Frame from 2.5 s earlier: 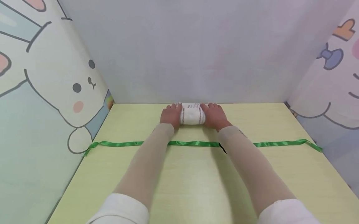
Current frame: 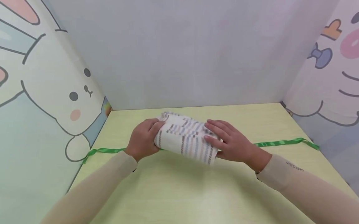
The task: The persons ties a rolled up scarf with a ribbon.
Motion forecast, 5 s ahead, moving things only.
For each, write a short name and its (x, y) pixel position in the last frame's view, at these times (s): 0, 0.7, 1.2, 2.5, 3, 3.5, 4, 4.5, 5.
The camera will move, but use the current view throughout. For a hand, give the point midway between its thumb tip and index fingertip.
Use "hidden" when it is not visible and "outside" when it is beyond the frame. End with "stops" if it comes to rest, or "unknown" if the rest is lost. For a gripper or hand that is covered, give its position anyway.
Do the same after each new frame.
rolled white striped scarf: (187, 138) (184, 141) (182, 135) (178, 136) (181, 139) (184, 143) (187, 147) stops
left hand: (163, 134) (166, 133) (160, 124) (160, 114) (162, 118) (166, 119) (173, 120) (173, 120) (175, 116)
right hand: (207, 146) (199, 154) (200, 149) (193, 153) (196, 153) (202, 141) (192, 148) (190, 153) (187, 152)

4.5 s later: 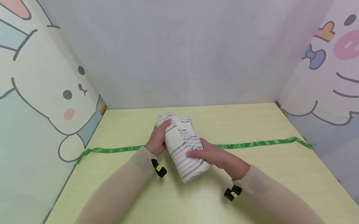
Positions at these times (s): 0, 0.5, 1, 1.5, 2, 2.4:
rolled white striped scarf: (183, 147) (183, 144) (189, 140) (188, 141) stops
left hand: (170, 119) (172, 115) (181, 112) (183, 114) (184, 117) (182, 118)

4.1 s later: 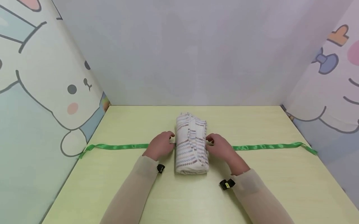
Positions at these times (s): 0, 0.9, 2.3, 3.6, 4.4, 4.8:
green satin ribbon: (236, 148) (209, 148) (210, 139) (205, 133) (201, 129) (197, 130)
left hand: (173, 141) (175, 148) (170, 143) (171, 130) (181, 130) (184, 129)
right hand: (207, 143) (209, 152) (213, 143) (204, 134) (200, 130) (200, 131)

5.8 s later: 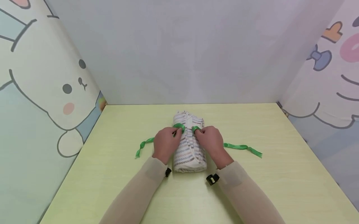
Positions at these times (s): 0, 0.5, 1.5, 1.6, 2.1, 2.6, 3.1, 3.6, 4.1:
green satin ribbon: (195, 129) (195, 129) (204, 126) (205, 126) (203, 135) (202, 133) (200, 132) (197, 130) (195, 130)
left hand: (181, 130) (186, 129) (180, 127) (179, 126) (173, 126) (175, 124) (175, 120) (180, 121) (184, 123)
right hand: (199, 136) (197, 133) (199, 127) (199, 126) (204, 124) (204, 123) (204, 120) (200, 125) (197, 124)

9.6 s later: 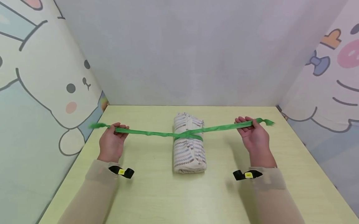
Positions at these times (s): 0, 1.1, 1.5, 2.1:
left hand: (114, 124) (119, 137) (119, 137) (136, 125)
right hand: (254, 117) (257, 131) (263, 131) (242, 121)

